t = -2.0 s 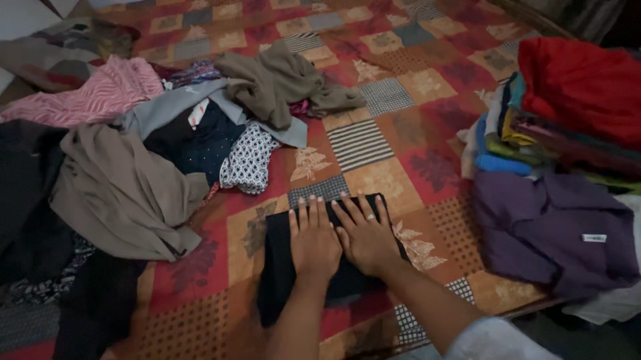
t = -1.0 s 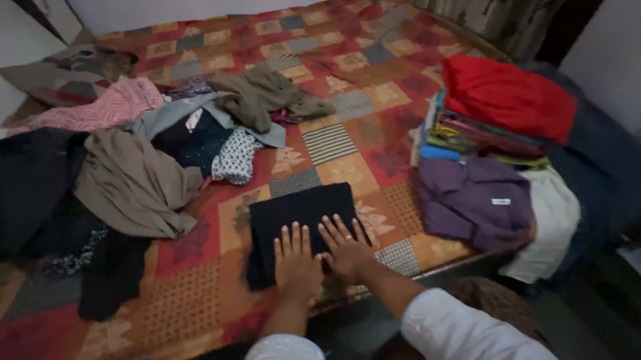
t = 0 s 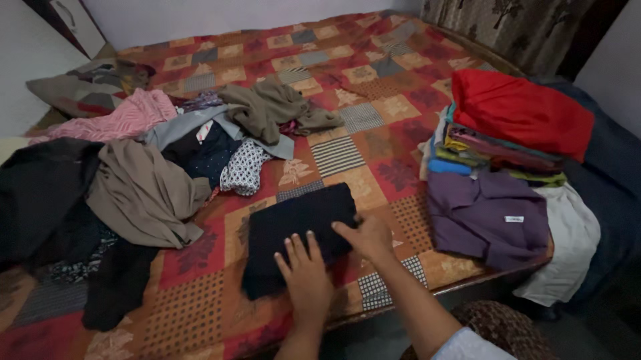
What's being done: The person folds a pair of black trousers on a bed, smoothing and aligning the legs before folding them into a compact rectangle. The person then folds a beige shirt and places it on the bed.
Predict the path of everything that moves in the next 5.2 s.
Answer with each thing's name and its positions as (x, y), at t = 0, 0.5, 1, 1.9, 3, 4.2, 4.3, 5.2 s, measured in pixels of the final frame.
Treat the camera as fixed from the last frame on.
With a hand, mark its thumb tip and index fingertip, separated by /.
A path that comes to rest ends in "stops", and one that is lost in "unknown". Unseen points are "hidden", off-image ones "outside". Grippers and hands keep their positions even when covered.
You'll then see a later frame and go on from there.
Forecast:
black trousers: (301, 235) (312, 212) (317, 231) (318, 244) (329, 224) (285, 243) (291, 240) (310, 238)
left hand: (320, 264)/(307, 229) (273, 205)/(276, 200) (327, 242)/(318, 220) (287, 245)/(275, 242) (299, 244)/(288, 256) (296, 254)/(272, 248) (300, 265)/(269, 254) (267, 241)/(259, 232)
right hand: (335, 228)/(356, 223) (356, 189)/(359, 186) (328, 241)/(329, 220) (310, 247)/(313, 227) (359, 195)/(359, 182) (335, 238)/(324, 214) (355, 210)/(351, 188) (374, 223)/(374, 188)

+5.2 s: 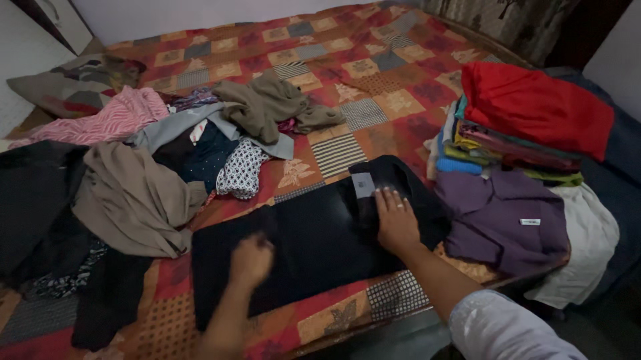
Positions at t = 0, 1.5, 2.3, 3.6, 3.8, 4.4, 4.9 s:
black trousers: (316, 242) (314, 244) (311, 246) (308, 242) (301, 245) stops
left hand: (270, 247)/(262, 237) (283, 282)/(282, 253) (282, 281)/(282, 250) (337, 252)/(303, 236) (344, 268)/(298, 234) (357, 275)/(347, 271) (347, 269)/(347, 271)
right hand: (381, 225)/(380, 189) (357, 236)/(344, 211) (339, 252)/(324, 227) (433, 242)/(429, 228) (424, 232)/(421, 225) (414, 257)/(431, 251) (411, 257)/(414, 257)

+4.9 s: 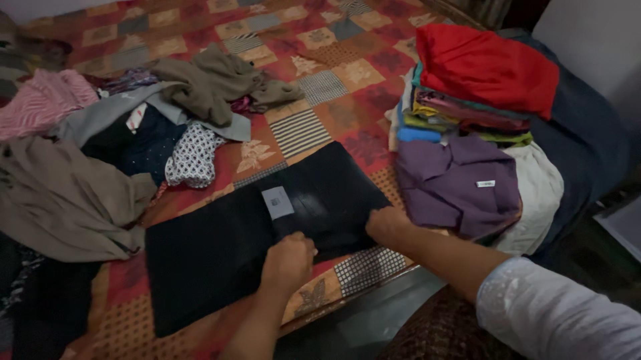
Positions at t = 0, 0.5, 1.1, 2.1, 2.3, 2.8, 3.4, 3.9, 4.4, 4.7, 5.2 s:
black trousers: (265, 235) (267, 235) (266, 235) (274, 233) (271, 232) (264, 231) (275, 226) (280, 229) (294, 214) (326, 208) (333, 190)
left hand: (311, 251)/(311, 254) (321, 253)/(312, 264) (298, 221)/(287, 234) (312, 225)/(299, 217) (316, 214)/(302, 195) (303, 220)/(270, 207) (263, 264)/(232, 233) (198, 240)/(191, 241) (202, 240)/(201, 239) (289, 155)/(294, 154) (342, 215)/(324, 193)
right hand: (376, 231)/(379, 231) (372, 234)/(375, 233) (383, 234)/(401, 211) (397, 210)/(364, 194) (394, 216)/(365, 195) (381, 212)/(370, 187) (321, 237)/(314, 209) (325, 248)/(311, 213) (277, 251)/(264, 224) (348, 145)/(330, 165) (358, 169)/(358, 154)

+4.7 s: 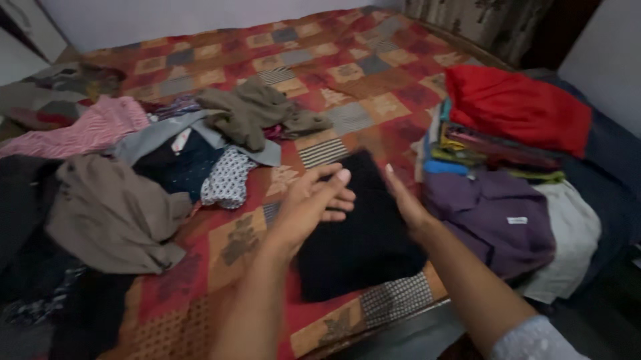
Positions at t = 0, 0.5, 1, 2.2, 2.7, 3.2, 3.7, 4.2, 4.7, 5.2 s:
black trousers: (359, 235) (370, 214) (359, 219) (336, 221) (331, 223) (346, 221) (322, 273) stops
folded purple shirt: (489, 220) (489, 220) (489, 220) (489, 220) (489, 220) (489, 220) (485, 223) (488, 207) (341, 209) (332, 224)
left hand: (332, 182)/(334, 181) (376, 244)/(358, 220) (391, 259)/(372, 222) (267, 227)/(272, 236) (285, 230)/(270, 234) (320, 230)/(305, 212) (434, 216)/(426, 217) (448, 185)/(439, 196) (294, 193)/(282, 202) (288, 200)/(280, 203)
right hand: (385, 175)/(364, 193) (391, 199)/(391, 184) (394, 203)/(402, 199) (349, 264)/(339, 239) (377, 263)/(360, 221) (406, 244)/(393, 214) (523, 231)/(534, 227) (522, 211)/(503, 215) (377, 200)/(370, 200) (385, 200)/(395, 202)

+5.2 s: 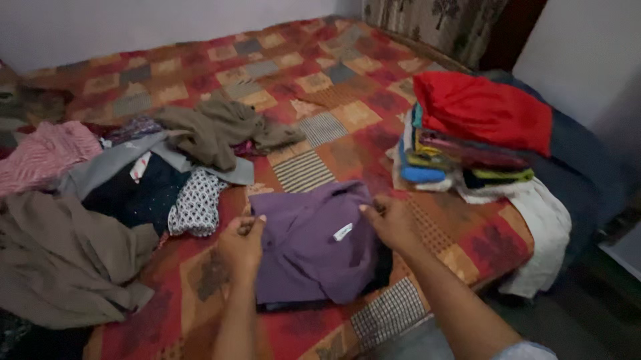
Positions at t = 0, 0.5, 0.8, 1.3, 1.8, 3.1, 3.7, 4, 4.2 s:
black trousers: (301, 304) (301, 304) (301, 304) (321, 294) (337, 255) (335, 174) stops
folded purple shirt: (314, 243) (321, 236) (319, 244) (322, 239) (325, 222) (364, 137) stops
beige shirt: (70, 260) (70, 260) (70, 260) (70, 260) (70, 260) (70, 260) (61, 255) (78, 244) (73, 245)
left hand: (264, 220)/(256, 224) (319, 219)/(299, 200) (317, 235)/(298, 215) (274, 234)/(270, 247) (285, 228)/(290, 231) (251, 197)/(246, 197) (129, 245)/(114, 240) (161, 247)/(145, 249) (151, 249)/(138, 252)
right hand: (366, 211)/(376, 211) (350, 217)/(357, 194) (351, 225)/(357, 219) (366, 224)/(361, 241) (370, 201)/(362, 212) (308, 159)/(308, 146) (210, 232)/(195, 209) (204, 247)/(191, 225) (220, 246)/(207, 220)

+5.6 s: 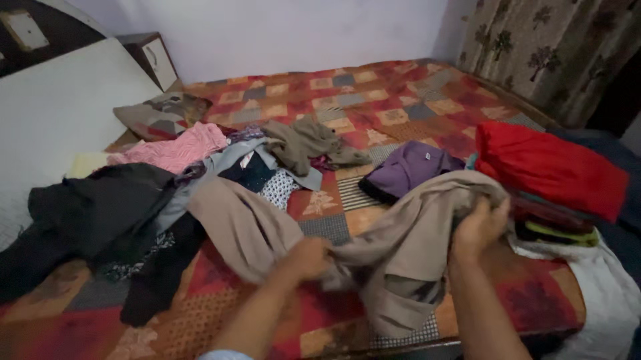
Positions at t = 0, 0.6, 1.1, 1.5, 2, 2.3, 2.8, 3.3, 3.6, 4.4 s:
beige shirt: (376, 248) (321, 247) (317, 251) (332, 240) (323, 276) (301, 257) (320, 249) (296, 293) (292, 293) (308, 253)
left hand: (333, 262)/(335, 250) (271, 232)/(271, 222) (328, 265)/(313, 227) (232, 234)/(235, 218) (304, 270)/(288, 216) (274, 217)/(287, 192) (218, 212)/(220, 190) (229, 219)/(231, 199) (229, 215)/(227, 202) (238, 244)/(245, 233)
right hand: (480, 191)/(487, 180) (386, 237)/(395, 210) (382, 215)/(372, 208) (445, 201)/(442, 190) (361, 237)/(350, 221) (346, 253)/(343, 224) (402, 219)/(398, 210) (343, 285)/(365, 307) (350, 306)/(351, 303) (380, 236)/(388, 237)

